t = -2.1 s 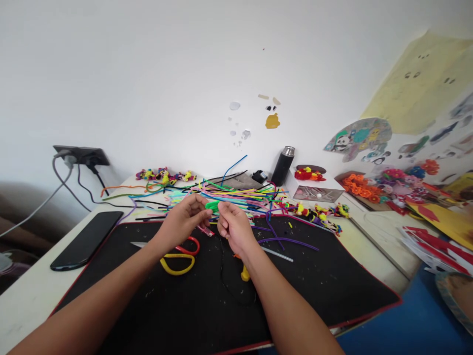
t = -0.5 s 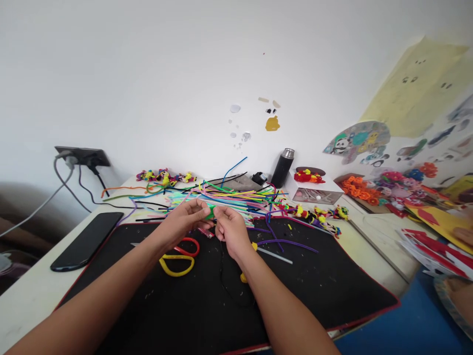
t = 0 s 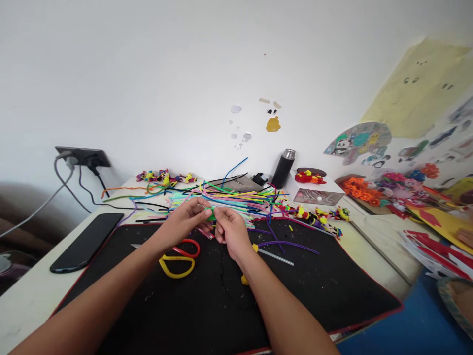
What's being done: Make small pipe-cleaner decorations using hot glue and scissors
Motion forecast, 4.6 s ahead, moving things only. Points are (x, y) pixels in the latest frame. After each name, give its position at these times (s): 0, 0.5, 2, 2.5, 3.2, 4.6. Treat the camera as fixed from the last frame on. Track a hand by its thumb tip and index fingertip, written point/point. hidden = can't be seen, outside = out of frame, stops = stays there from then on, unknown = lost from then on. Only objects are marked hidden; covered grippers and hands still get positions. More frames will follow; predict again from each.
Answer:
small green pipe-cleaner piece: (211, 215) (211, 213) (174, 183) (157, 178) (164, 180) (175, 184)
scissors with red and yellow handles: (170, 255) (170, 255) (163, 256) (162, 257) (159, 274) (186, 231)
left hand: (216, 212)/(211, 210) (215, 214)/(210, 210) (174, 180)/(170, 180) (152, 175)/(156, 175) (156, 176)/(162, 175) (172, 180)/(171, 182)
right hand: (215, 208)/(214, 214) (218, 206)/(216, 215) (171, 271)/(174, 250) (172, 266)/(176, 247) (160, 275)/(170, 270) (193, 225)/(185, 220)

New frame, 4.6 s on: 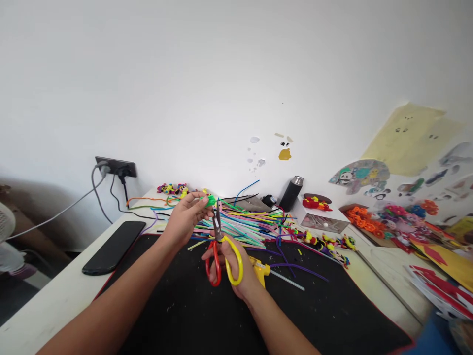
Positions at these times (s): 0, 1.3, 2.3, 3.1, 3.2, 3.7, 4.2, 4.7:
small green pipe-cleaner piece: (210, 201) (219, 209) (220, 217) (219, 210) (220, 212) (224, 216) (225, 218) (225, 224)
scissors with red and yellow handles: (220, 244) (226, 246) hidden (234, 248) (235, 250) (231, 252) (238, 250) (243, 249)
left hand: (211, 199)/(205, 199) (221, 209)/(213, 207) (224, 217)/(217, 214) (219, 211)/(214, 208) (221, 211)/(214, 208) (228, 216)/(220, 214) (228, 218)/(226, 215) (229, 217)/(225, 225)

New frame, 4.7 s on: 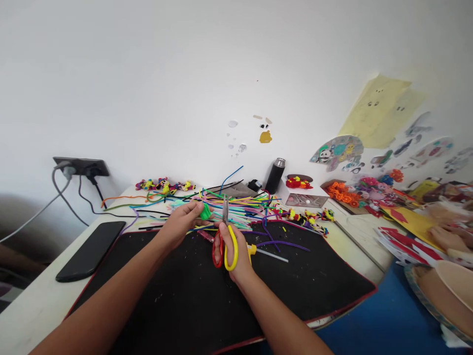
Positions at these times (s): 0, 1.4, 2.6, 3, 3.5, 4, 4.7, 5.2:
small green pipe-cleaner piece: (205, 212) (196, 203) (199, 209) (200, 216) (201, 216) stops
scissors with red and yellow handles: (225, 234) (216, 241) (214, 245) (214, 250) (213, 251) (214, 250) (214, 252) (211, 256)
left hand: (207, 204)/(207, 213) (203, 209)/(197, 201) (206, 215)/(198, 208) (207, 221)/(199, 215) stops
right hand: (222, 222)/(216, 231) (207, 235)/(203, 237) (197, 240)/(205, 245) (196, 246)/(202, 248) (198, 247)/(200, 248) (199, 247)/(201, 250) (199, 248)/(202, 252) (198, 251)/(200, 257)

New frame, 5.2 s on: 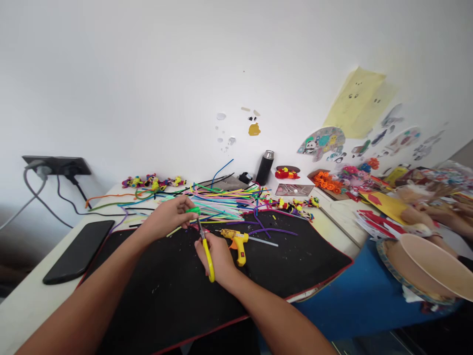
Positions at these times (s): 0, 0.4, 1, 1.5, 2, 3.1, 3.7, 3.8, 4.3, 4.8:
small green pipe-cleaner piece: (195, 211) (190, 201) (192, 203) (190, 201) (191, 198) (196, 201) (192, 198) (191, 197) (187, 194) (192, 196)
scissors with red and yellow handles: (205, 247) (208, 240) (207, 241) (204, 246) (204, 248) (202, 254) stops
left hand: (201, 215)/(192, 211) (192, 203)/(186, 199) (193, 202)/(189, 201) (191, 198)/(188, 195) (192, 204)/(190, 194) (196, 197)/(194, 200) (193, 194)/(191, 197) (191, 193)/(189, 198) (190, 197)/(190, 189) (193, 195)/(192, 190)
right hand: (192, 243)/(195, 248) (197, 233)/(195, 243) (206, 231)/(190, 241) (202, 234)/(188, 246) (201, 237)/(190, 248) (196, 242)/(186, 251) stops

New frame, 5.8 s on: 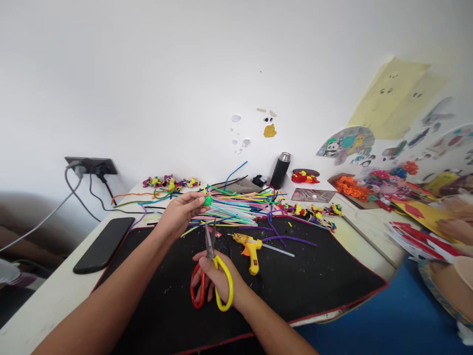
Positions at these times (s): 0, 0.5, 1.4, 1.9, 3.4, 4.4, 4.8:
small green pipe-cleaner piece: (208, 200) (200, 193) (195, 190) (202, 194) (207, 201) stops
scissors with red and yellow handles: (211, 265) (207, 251) (207, 250) (216, 240) (216, 234) stops
left hand: (207, 199)/(205, 197) (198, 192)/(196, 190) (193, 189)/(193, 186) (201, 194)/(201, 190) (208, 197)/(205, 198) (211, 199)/(206, 202) (212, 198)/(208, 202)
right hand: (201, 255)/(194, 259) (195, 242)/(191, 249) (191, 246)/(193, 242) (200, 239)/(204, 228) (200, 229)/(203, 230) (202, 228)/(207, 236) (201, 229)/(201, 238)

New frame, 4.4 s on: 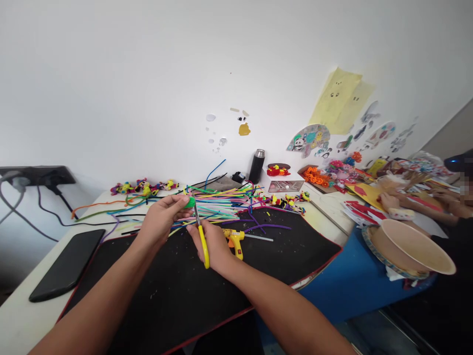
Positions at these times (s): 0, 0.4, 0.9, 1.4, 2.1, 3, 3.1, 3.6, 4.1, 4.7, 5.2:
small green pipe-cleaner piece: (190, 203) (190, 203) (189, 204) (198, 214) (200, 213) (188, 200) (187, 200) (188, 202) (189, 204) stops
scissors with red and yellow handles: (201, 232) (199, 234) (210, 225) (214, 221) (216, 222) (207, 234) stops
left hand: (191, 198)/(187, 201) (192, 197)/(188, 201) (191, 196)/(189, 204) (204, 205)/(199, 219) (204, 218)/(201, 210) (191, 202)/(187, 201) (191, 203)/(187, 203) (193, 206)/(188, 204) (194, 209)/(189, 211) (197, 211)/(189, 212) (192, 209)/(186, 212)
right hand: (185, 227)/(191, 235) (183, 229)/(185, 238) (199, 216)/(199, 227) (201, 214)/(201, 217) (205, 212)/(206, 219) (197, 228)/(190, 226) (196, 229)/(189, 226) (192, 229)/(191, 230) (187, 232)/(190, 233) (188, 233)/(195, 239) (188, 231)/(192, 239)

